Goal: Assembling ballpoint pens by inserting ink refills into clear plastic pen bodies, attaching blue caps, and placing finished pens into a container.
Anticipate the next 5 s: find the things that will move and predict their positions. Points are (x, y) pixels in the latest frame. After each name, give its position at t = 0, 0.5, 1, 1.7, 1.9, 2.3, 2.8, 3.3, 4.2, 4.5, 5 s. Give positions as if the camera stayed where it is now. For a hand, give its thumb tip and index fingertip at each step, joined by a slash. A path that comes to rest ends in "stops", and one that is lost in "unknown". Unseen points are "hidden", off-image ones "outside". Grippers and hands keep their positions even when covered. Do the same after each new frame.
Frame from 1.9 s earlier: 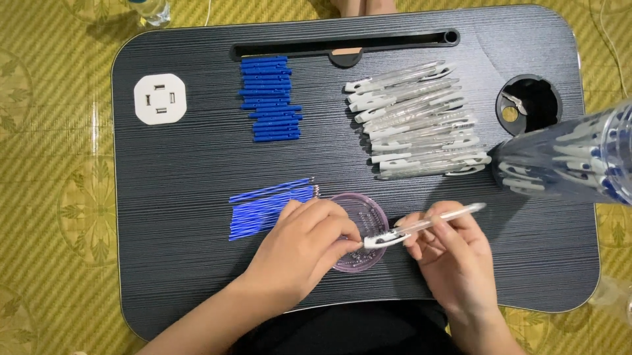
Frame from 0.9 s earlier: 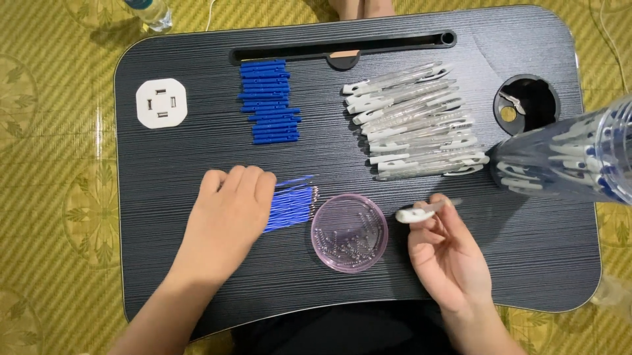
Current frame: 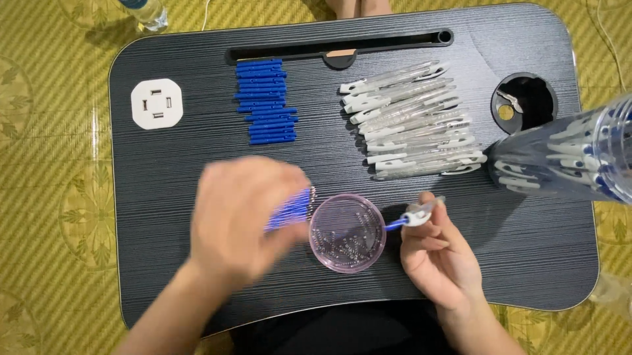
clear pen body with white clip: (423, 211) (425, 208) (421, 205) (391, 269) (388, 268) (392, 293) hidden hidden hidden hidden hidden
clear pen body with white clip: hidden hidden hidden hidden hidden hidden hidden hidden (476, 227) (469, 216) (452, 222)
blue pen cap: (273, 141) (272, 148) (332, 205) (326, 246) (333, 253) (344, 265) hidden hidden hidden hidden hidden
blue pen cap: hidden hidden hidden hidden hidden hidden hidden hidden (311, 179) (349, 198) (339, 198)
left hand: (305, 226)/(302, 186) (261, 154)/(251, 149) (300, 219)/(304, 212) (314, 237)/(317, 238) (351, 303)/(334, 291) (338, 250)/(333, 257) (321, 234)/(334, 229) (285, 141)/(273, 133) (319, 189)/(329, 186) (352, 214)/(346, 212) (349, 218)/(339, 223)
right hand: (438, 206)/(430, 199) (442, 203)/(434, 195) (434, 206)/(434, 202) (409, 286)/(403, 270) (406, 245)/(413, 282) (455, 352)/(453, 328) unknown

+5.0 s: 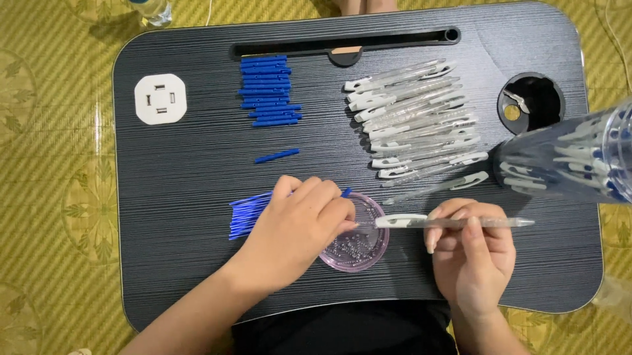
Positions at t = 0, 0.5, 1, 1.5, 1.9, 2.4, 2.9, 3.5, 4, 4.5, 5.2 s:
clear pen body with white clip: (454, 223) (433, 213) (453, 213) (449, 229) (454, 215) (450, 213) (427, 219) (414, 211) (421, 214) (416, 267) hidden
blue pen cap: (341, 197) (335, 205) (360, 232) (352, 240) (269, 159) (291, 175) (317, 193) (300, 200) (345, 231) hidden hidden
thin blue ink refill: hidden hidden hidden hidden hidden (260, 171) (276, 159) stops
left hand: (351, 218)/(341, 222) (352, 236)/(369, 202) (349, 247)/(346, 236) (347, 247)/(356, 236) (271, 192)/(277, 184) (278, 198)/(271, 198) (322, 230)/(313, 226) (274, 235)/(272, 196) (315, 253)/(317, 234) (333, 254)/(340, 246) (358, 274)/(376, 252)
right hand: (470, 221)/(458, 221) (456, 204)/(456, 211) (478, 211)/(467, 206) (474, 223)/(461, 223) (480, 211)/(472, 210) (474, 209)/(466, 212) (441, 219)/(432, 217) (438, 207)/(428, 198) (447, 217)/(439, 206) (437, 270)/(426, 263) unknown

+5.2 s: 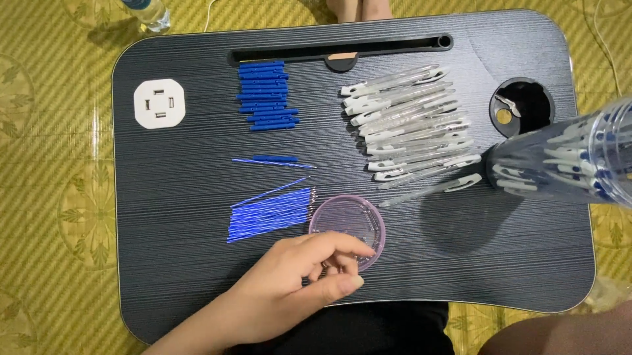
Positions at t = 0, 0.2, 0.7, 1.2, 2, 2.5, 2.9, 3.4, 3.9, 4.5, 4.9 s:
clear pen body with white clip: (431, 191) (431, 191) (433, 193) (468, 223) (458, 217) (423, 218) (439, 215) (437, 211) (435, 213) (430, 215) (428, 218)
thin blue ink refill: (274, 163) (274, 163) (274, 163) (274, 163) (274, 163) (274, 163) (275, 165) (277, 170) (325, 209) (336, 214) hidden
left hand: (355, 278)/(374, 257) (353, 277)/(371, 256) (292, 179)/(292, 174) (335, 216)/(341, 211) (359, 227)/(352, 230) (370, 254)/(355, 202) (275, 172)/(270, 164) (258, 172)/(241, 169) (296, 206)/(273, 206) (312, 216)/(291, 211) (294, 181)/(286, 168)

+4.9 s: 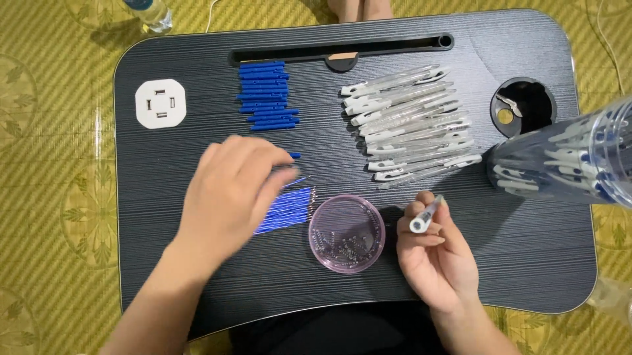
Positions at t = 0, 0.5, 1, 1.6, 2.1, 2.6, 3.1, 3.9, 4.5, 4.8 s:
clear pen body with white clip: (427, 214) (425, 203) (414, 246) (391, 261) (470, 283) hidden hidden hidden hidden hidden
clear pen body with white clip: (430, 173) (430, 173) (430, 173) (430, 173) (430, 173) (430, 173) (430, 170) (464, 212) (459, 227) (419, 222)
blue pen cap: (280, 157) (321, 192) (326, 236) (327, 248) (390, 258) hidden hidden hidden hidden hidden
left hand: (293, 178)/(285, 164) (302, 198)/(296, 192) (306, 225)/(308, 228) (324, 254)/(326, 244) (319, 256)/(340, 240) (301, 243)/(324, 243) (338, 227)/(339, 229) (322, 217)/(348, 222) (354, 231)/(352, 235) (356, 251)/(349, 211)
right hand: (440, 204)/(430, 199) (448, 205)/(435, 200) (427, 251)/(419, 247) (411, 257)/(397, 279) (555, 315)/(531, 314) unknown

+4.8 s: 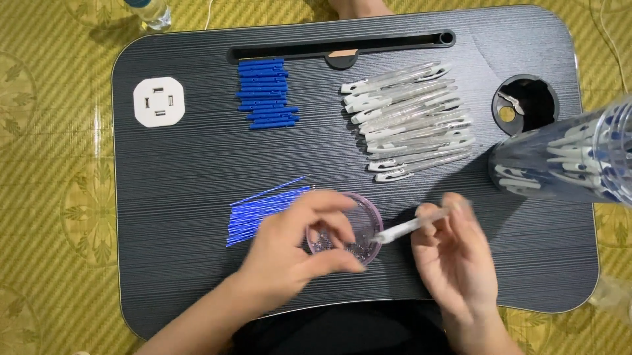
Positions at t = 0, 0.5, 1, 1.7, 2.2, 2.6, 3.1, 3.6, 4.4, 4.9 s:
clear pen body with white clip: (420, 223) (431, 212) (425, 198) (451, 205) (453, 211) (407, 213) (422, 207) (418, 206) (380, 254) hidden
blue pen cap: (273, 125) (273, 125) (273, 125) (273, 125) (273, 125) (273, 125) (274, 137) (330, 206) (319, 241) hidden
thin blue ink refill: (271, 189) (275, 181) (294, 183) (334, 208) (347, 209) (356, 227) hidden hidden hidden hidden
left hand: (355, 253)/(348, 212) (246, 189)/(265, 181) (262, 190)/(283, 189) (304, 205)/(320, 206) (311, 207)/(326, 210) (351, 268)/(333, 230) (266, 143)/(249, 137) (308, 213)/(303, 202) (313, 242)/(313, 239) (307, 242)/(317, 226)
right hand: (454, 209)/(449, 211) (451, 198)/(442, 197) (456, 199)/(454, 197) (483, 202)/(480, 202) (488, 209)/(481, 212) (439, 204)/(434, 203) (446, 199)/(439, 193) (451, 204)/(449, 202) (433, 247)/(417, 282) unknown

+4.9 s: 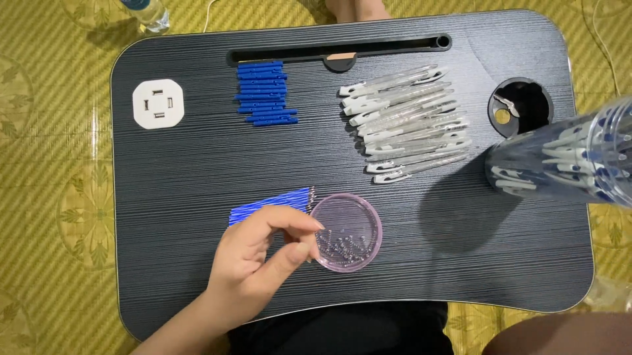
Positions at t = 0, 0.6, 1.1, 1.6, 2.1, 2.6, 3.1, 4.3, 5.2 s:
clear pen body with white clip: (421, 169) (421, 169) (431, 178) (434, 216) (431, 223) (427, 226) (412, 230) (454, 238) (405, 225)
thin blue ink refill: hidden hidden hidden hidden hidden hidden hidden (261, 223) (332, 241)
left hand: (306, 244)/(316, 228) (301, 231)/(311, 210) (323, 241)/(338, 234) (330, 236)/(341, 239) (343, 222)/(338, 218) (347, 233)/(344, 235) (352, 238)/(350, 242) (257, 224)/(253, 219) (302, 240)/(304, 246)

